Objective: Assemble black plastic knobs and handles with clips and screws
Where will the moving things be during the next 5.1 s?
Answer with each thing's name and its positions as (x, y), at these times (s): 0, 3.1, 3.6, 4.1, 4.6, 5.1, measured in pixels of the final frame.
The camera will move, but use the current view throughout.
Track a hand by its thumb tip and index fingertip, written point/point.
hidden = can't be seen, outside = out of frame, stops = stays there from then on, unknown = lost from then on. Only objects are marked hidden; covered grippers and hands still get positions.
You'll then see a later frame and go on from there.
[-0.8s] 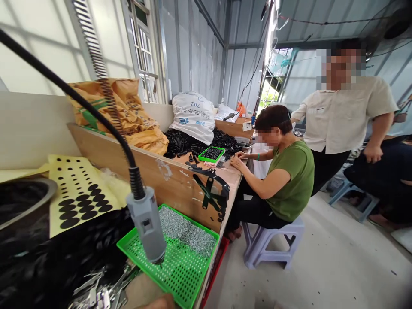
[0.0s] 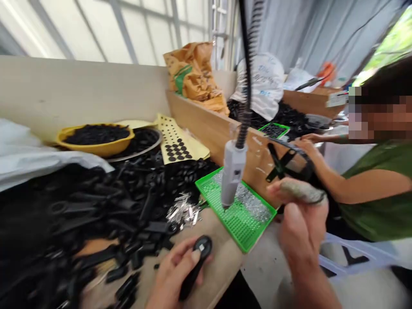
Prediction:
gray electric screwdriver: (232, 174) (296, 184) (286, 186) (282, 189) (257, 180) (254, 183)
right hand: (281, 208)/(275, 191) (256, 205)/(247, 218) (248, 208)/(241, 218) (254, 217)/(246, 221) (231, 196)/(231, 206) (231, 196)/(231, 205)

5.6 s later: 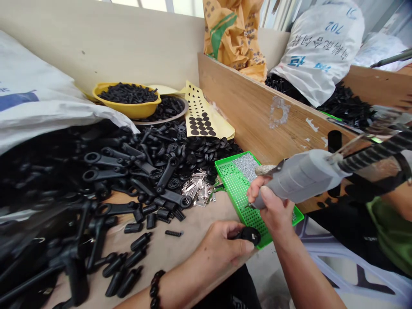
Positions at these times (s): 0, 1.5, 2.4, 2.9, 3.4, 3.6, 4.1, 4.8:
gray electric screwdriver: (297, 179) hidden hidden hidden (232, 201) stops
assembled black crank handle: (245, 237) hidden outside outside outside hidden hidden hidden

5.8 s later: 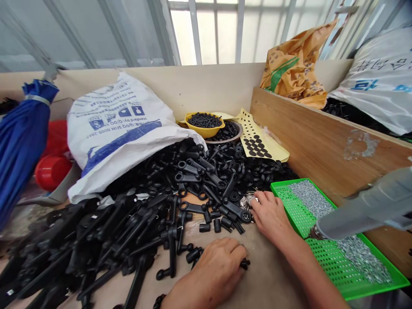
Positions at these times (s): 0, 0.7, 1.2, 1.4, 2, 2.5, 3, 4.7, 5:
flat metal clip: hidden hidden (247, 197) (245, 202) (265, 211) (270, 216) (278, 220) hidden hidden
round black plastic cap: hidden hidden hidden hidden hidden (243, 162) (264, 219) hidden hidden
left hand: (238, 267)/(244, 264) (236, 246)/(239, 245) (237, 233)/(243, 223) (247, 214)/(248, 212) (235, 199)/(242, 204) (247, 168)/(248, 158) (262, 214)/(267, 207) unknown
right hand: (253, 208)/(251, 207) (245, 201)/(245, 203) (245, 196)/(246, 202) (249, 204)/(246, 203) (267, 216)/(273, 230) (277, 217)/(287, 234) (289, 222)/(291, 235) unknown

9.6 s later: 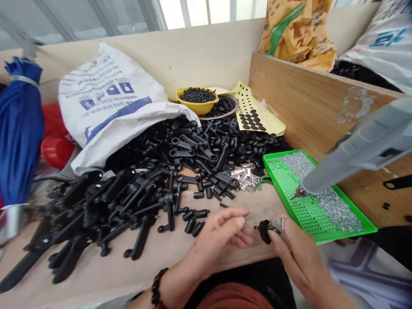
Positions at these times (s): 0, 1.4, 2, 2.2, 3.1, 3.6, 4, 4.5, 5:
black cylindrical knob stem: hidden (248, 228) (255, 224) (256, 224) (243, 215) (244, 213) (256, 201) (261, 194) (260, 195)
round black plastic cap: (265, 232) (265, 232) (262, 225) (263, 225) (254, 215) (253, 213) (266, 204) (274, 199) (269, 200)
black plastic crank handle: hidden hidden hidden hidden hidden hidden hidden (240, 165) (242, 212)
left hand: (245, 218)/(248, 214) (250, 220)/(255, 227) (253, 227)/(263, 225) (253, 228)/(260, 222) (245, 219)/(250, 215) (243, 219)/(249, 208) (232, 182)/(236, 186) (242, 172)/(248, 163) (252, 206)/(256, 185)
right hand: (273, 233)/(270, 238) (275, 234)/(268, 235) (264, 227)/(260, 235) (264, 224)/(259, 233) (255, 210)/(249, 222) (256, 204)/(249, 217) (267, 196)/(260, 210) (277, 191)/(267, 204) (276, 198)/(277, 215)

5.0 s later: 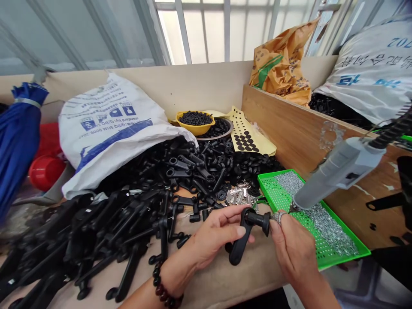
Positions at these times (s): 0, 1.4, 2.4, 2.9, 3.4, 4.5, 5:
gray electric screwdriver: (335, 173) (335, 173) (335, 173) hidden hidden (345, 194) (370, 194)
black cylindrical knob stem: (257, 219) (250, 225) hidden hidden hidden hidden hidden
round black plastic cap: (267, 224) (256, 226) hidden hidden hidden hidden hidden
black plastic crank handle: (241, 238) (245, 246) (267, 247) (259, 248) (252, 250) (272, 227) (272, 223)
left hand: (250, 231)/(253, 208) (254, 234)/(255, 216) (264, 246)/(270, 235) unknown
right hand: (272, 222)/(275, 240) (261, 224)/(262, 238) unknown

